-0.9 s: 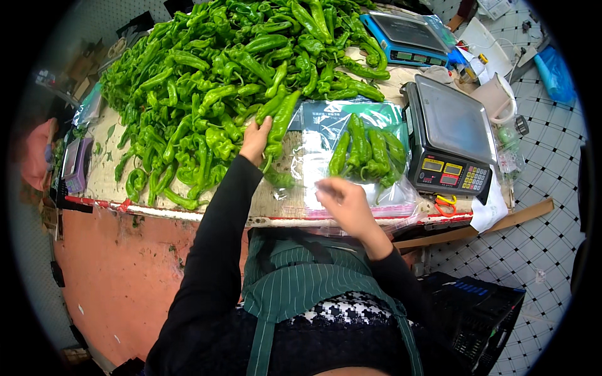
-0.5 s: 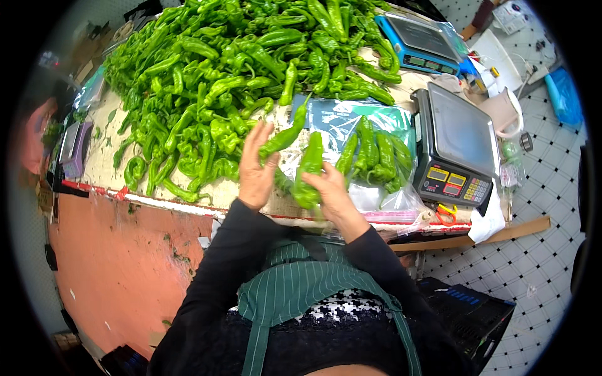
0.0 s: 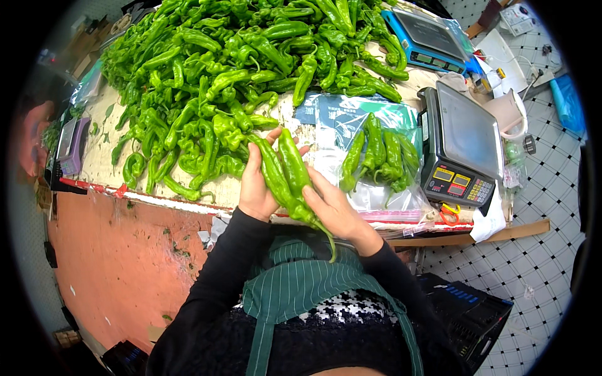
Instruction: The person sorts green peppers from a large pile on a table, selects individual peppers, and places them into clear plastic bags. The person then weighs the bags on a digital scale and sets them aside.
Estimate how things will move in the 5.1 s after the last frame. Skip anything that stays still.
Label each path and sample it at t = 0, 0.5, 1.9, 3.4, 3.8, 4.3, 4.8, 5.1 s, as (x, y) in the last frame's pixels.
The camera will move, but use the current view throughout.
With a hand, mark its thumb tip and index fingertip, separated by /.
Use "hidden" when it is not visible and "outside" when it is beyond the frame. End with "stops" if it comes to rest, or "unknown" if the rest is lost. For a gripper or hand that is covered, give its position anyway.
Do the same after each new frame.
thick green pepper: (293, 167) (385, 216) (394, 204) hidden hidden hidden hidden hidden
long-stemmed green pepper: (277, 183) (371, 224) (382, 212) hidden hidden hidden hidden hidden
clear plastic bag of peppers: (380, 164) (380, 164) (378, 167) (361, 166) (359, 160) (413, 133) (479, 137) (484, 139)
left hand: (249, 141)/(279, 132) (351, 207)/(338, 169) (376, 198)/(399, 174) (367, 221)/(392, 207) (365, 230)/(388, 220) (435, 247)/(464, 239) (276, 111)/(278, 99) (272, 106)/(273, 99)
right hand: (303, 196)/(310, 159) (389, 255)/(389, 213) (401, 193)/(384, 177) (339, 190)/(352, 149) (327, 184)/(341, 139) (416, 142)/(434, 94) (485, 140)/(495, 114) (487, 181)/(498, 163)

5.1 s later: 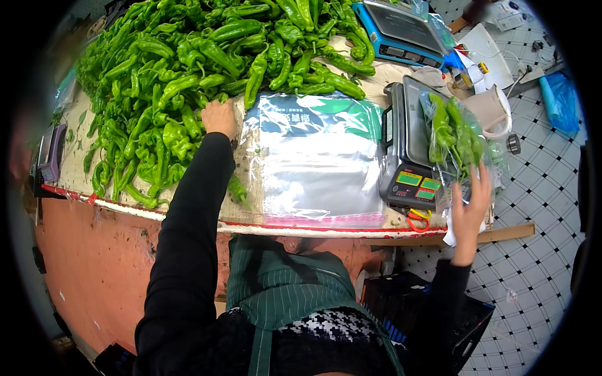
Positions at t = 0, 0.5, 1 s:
small curved green pepper: (219, 98) (184, 192) (221, 340)
left hand: (228, 110)/(230, 102) (168, 201)/(163, 193) (209, 340)/(204, 340)
right hand: (459, 186)/(473, 166) (356, 235)/(356, 216) (335, 232)/(327, 221)

